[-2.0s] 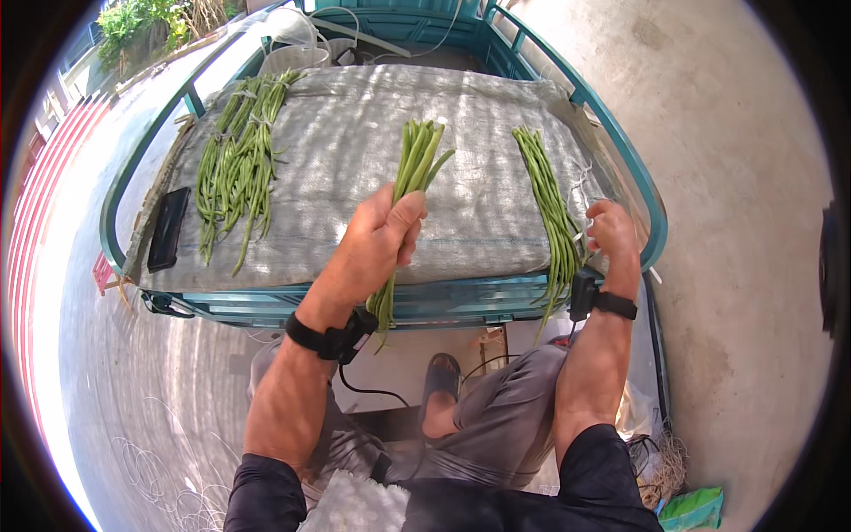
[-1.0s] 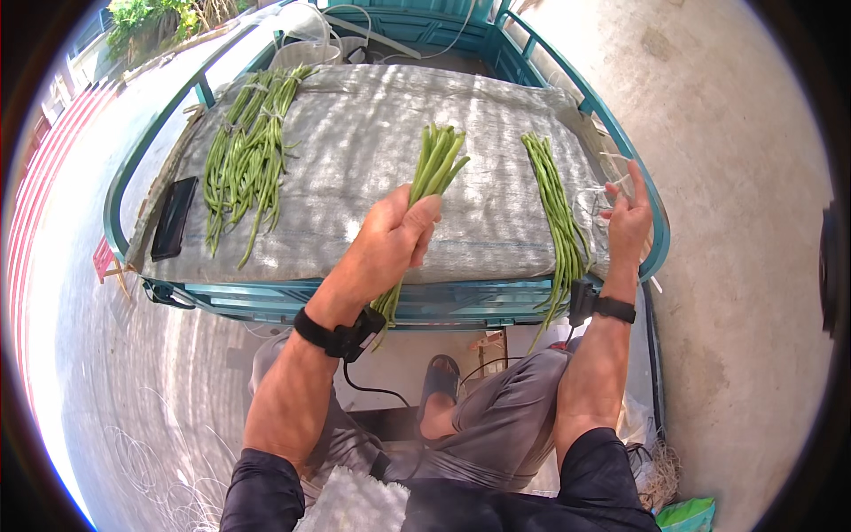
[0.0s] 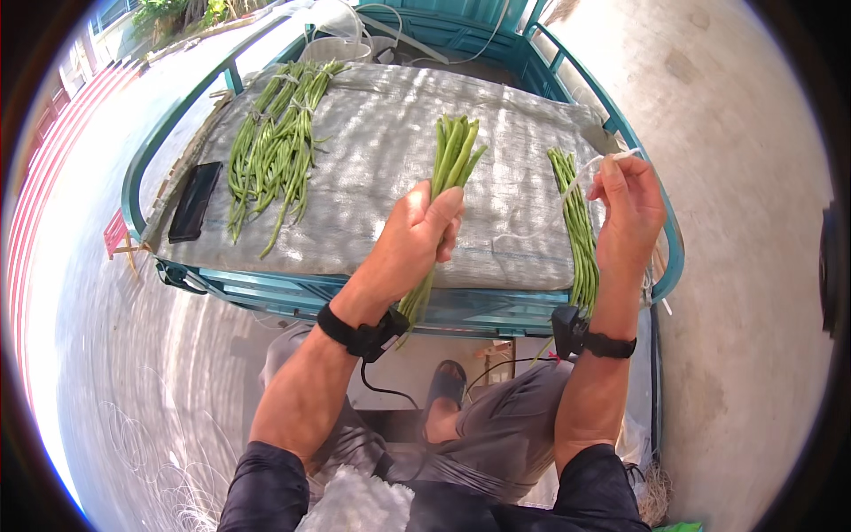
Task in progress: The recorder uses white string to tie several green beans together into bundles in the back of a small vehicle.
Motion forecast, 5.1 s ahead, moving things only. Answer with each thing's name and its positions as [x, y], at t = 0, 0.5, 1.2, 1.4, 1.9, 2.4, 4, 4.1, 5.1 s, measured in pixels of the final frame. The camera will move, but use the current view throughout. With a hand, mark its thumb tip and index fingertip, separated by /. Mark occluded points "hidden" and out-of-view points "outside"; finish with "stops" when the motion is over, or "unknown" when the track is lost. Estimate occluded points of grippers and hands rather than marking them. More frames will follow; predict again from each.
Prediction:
bunch of green beans: [437, 213] [425, 209] [465, 229] [471, 234] [476, 245] [478, 289] [429, 207] [428, 207] [413, 203]
white string: [585, 169] [532, 160] [527, 153] [527, 155] [533, 195] [523, 246] [450, 193] [451, 194] [443, 186]
left hand: [460, 191]/[458, 216] [432, 166]/[458, 199] [476, 197]/[499, 229] [485, 207]/[495, 241] [499, 243]/[475, 247] [501, 298]/[483, 283] [445, 185]/[445, 193] [445, 185]/[445, 193] [426, 171]/[435, 171]
right hand: [608, 161]/[611, 162] [565, 158]/[556, 159] [565, 155]/[552, 148] [569, 155]/[556, 147] [559, 173]/[562, 174] [533, 210]/[537, 207] [469, 209]/[475, 196] [467, 210]/[473, 195] [484, 211]/[482, 223]

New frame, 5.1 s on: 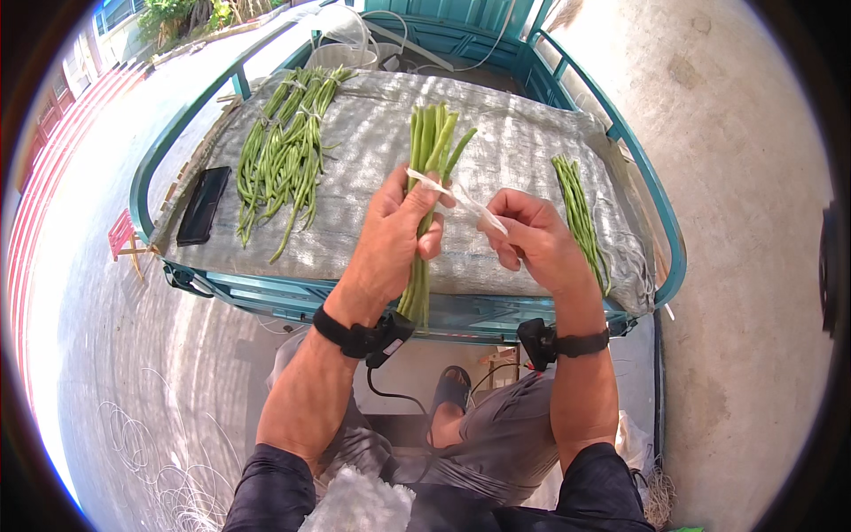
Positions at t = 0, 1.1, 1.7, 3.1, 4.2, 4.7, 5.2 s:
bunch of green beans: [423, 210] [455, 225] [454, 224] [461, 237] [484, 245] [488, 251] [491, 254]
white string: [452, 194] [480, 209] [479, 209] [479, 215] [503, 238] [504, 242] [510, 235]
left hand: [436, 179]/[444, 180] [476, 206]/[482, 206] [479, 201]/[476, 203] [492, 225]/[487, 229] [506, 255]/[508, 226] [517, 261]/[520, 259] [494, 223]/[515, 226]
right hand: [492, 219]/[489, 230] [499, 211]/[494, 209] [497, 216]/[496, 209] [498, 216]/[493, 220] [499, 209]/[502, 230] stops

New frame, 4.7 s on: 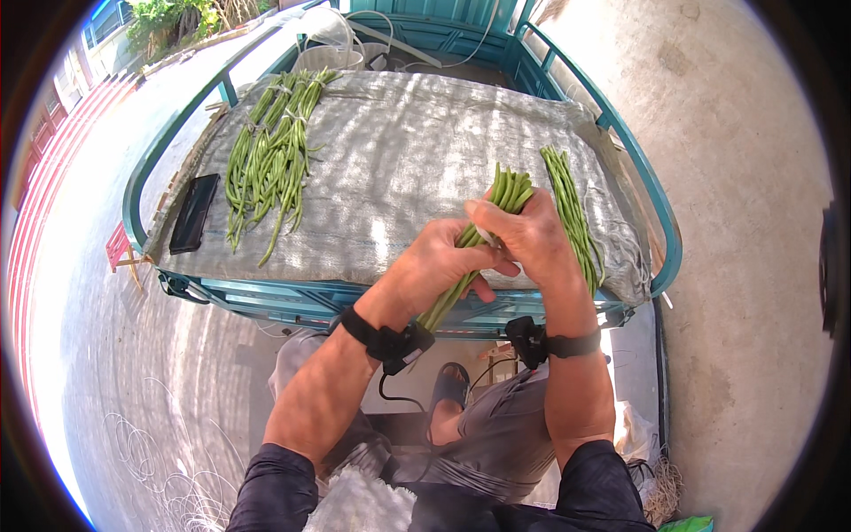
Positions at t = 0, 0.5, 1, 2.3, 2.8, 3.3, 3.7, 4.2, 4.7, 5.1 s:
bunch of green beans: [472, 245] [474, 248] [470, 248] [434, 256] [433, 259] stops
white string: [488, 235] [493, 228] [478, 225] [436, 211] [434, 212] [436, 211] [432, 205] [424, 203] [424, 203] [437, 211]
left hand: [502, 254]/[507, 251] [475, 216]/[499, 218] [459, 209]/[463, 206] [431, 209]/[414, 196] [430, 212]/[415, 200] [442, 213]/[423, 200] [438, 212]/[422, 202] [430, 211]/[417, 205] [425, 205]/[416, 203] [428, 202]/[422, 204]
right hand: [476, 207]/[487, 227] [486, 203]/[492, 222] [478, 208]/[486, 227] [444, 202]/[442, 211] [449, 210]/[447, 208] [451, 208]/[439, 207] [439, 202]/[434, 201] [427, 200]/[426, 198] [427, 202]/[424, 194] [447, 206]/[444, 194]

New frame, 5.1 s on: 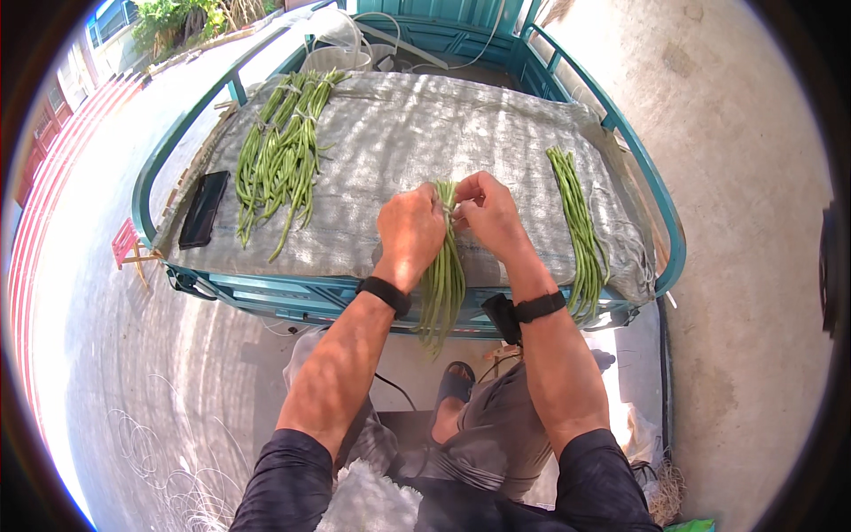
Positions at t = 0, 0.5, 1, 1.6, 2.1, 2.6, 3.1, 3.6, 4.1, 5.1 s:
white string: [447, 210] [440, 205] [438, 201] [436, 201] [434, 204] [432, 202] [430, 207] stops
left hand: [438, 201]/[432, 203] [433, 199]/[430, 197] [430, 204]/[430, 196] [427, 198]/[428, 175] [430, 195]/[427, 155] [420, 205]/[425, 171] [425, 206]/[423, 203] [425, 204]/[422, 206] [423, 204]/[422, 199] [421, 209]/[421, 209]
right hand: [456, 205]/[454, 194] [442, 207]/[447, 202] [438, 204]/[444, 203] [436, 204]/[442, 209] [433, 207]/[437, 205] [434, 205]/[436, 208] [436, 209]/[436, 211] [437, 204]/[441, 199] [437, 206]/[439, 203] [439, 213]/[447, 209]

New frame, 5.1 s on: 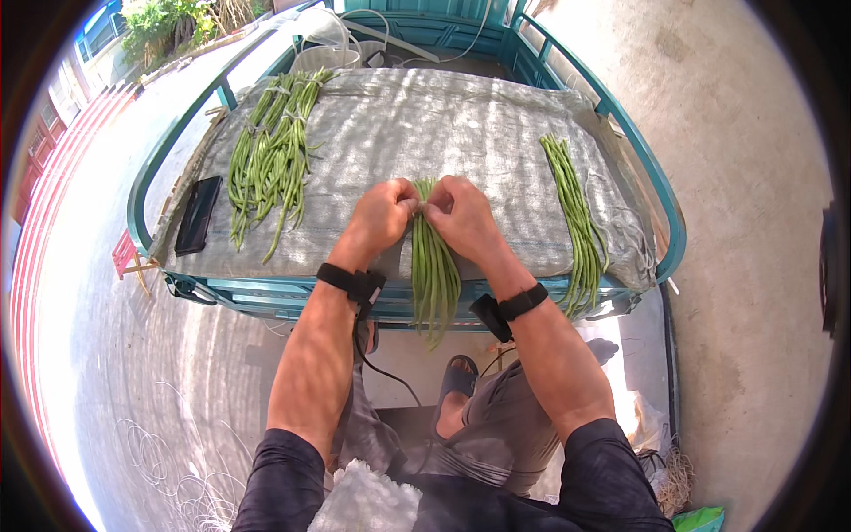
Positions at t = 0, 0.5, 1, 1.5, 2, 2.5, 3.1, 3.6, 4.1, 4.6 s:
bunch of green beans: [433, 258] [432, 257] [433, 255] [432, 254] [433, 257] [432, 251] [461, 217] [500, 204] [480, 195] [493, 197]
white string: [422, 206] [421, 207] [421, 207] [420, 207] [423, 209] [428, 208] [472, 190] [537, 138] [514, 128] [542, 127]
left hand: [412, 204]/[412, 204] [415, 204]/[417, 206] [413, 202]/[414, 202] [402, 197]/[401, 198] [403, 196]/[399, 195] [406, 191]/[406, 196] [401, 166]/[421, 174] [460, 195]/[509, 230] [468, 204]/[478, 209] [465, 230]/[478, 204]
right hand: [431, 207]/[439, 202] [428, 210]/[433, 205] [430, 210]/[439, 206] [436, 214]/[446, 213] [438, 217]/[449, 216] [417, 226]/[442, 228] [438, 225]/[437, 221] [513, 155]/[500, 163] [480, 166]/[475, 167] [503, 166]/[490, 168]

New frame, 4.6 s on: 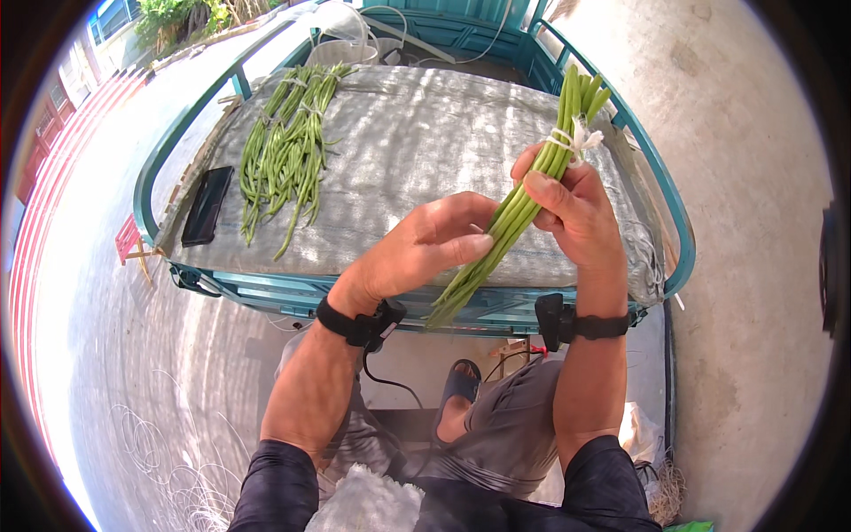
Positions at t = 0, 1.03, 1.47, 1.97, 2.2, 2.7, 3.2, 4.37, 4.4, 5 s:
bunch of green beans: [520, 207] [515, 204] [521, 201] [521, 200] [522, 201] [538, 203] [524, 195] [541, 227] [541, 227] [538, 219]
white string: [573, 141] [570, 140] [578, 140] [571, 133] [575, 132] [594, 133] [573, 116] [592, 119] stops
left hand: [489, 238]/[502, 213] [481, 240]/[493, 201] [486, 244]/[502, 196] [496, 256]/[515, 195] [519, 243]/[521, 197] [530, 247]/[529, 244] [524, 235]/[522, 242] [523, 237]/[539, 255] [524, 238]/[539, 255] [533, 248]/[521, 254]
right hand: [532, 177]/[518, 177] [519, 176]/[514, 171] [532, 170]/[522, 169] [529, 157]/[518, 164] [535, 148]/[519, 164] [558, 149]/[545, 160] [566, 150]/[523, 148] [561, 133]/[555, 165] stops

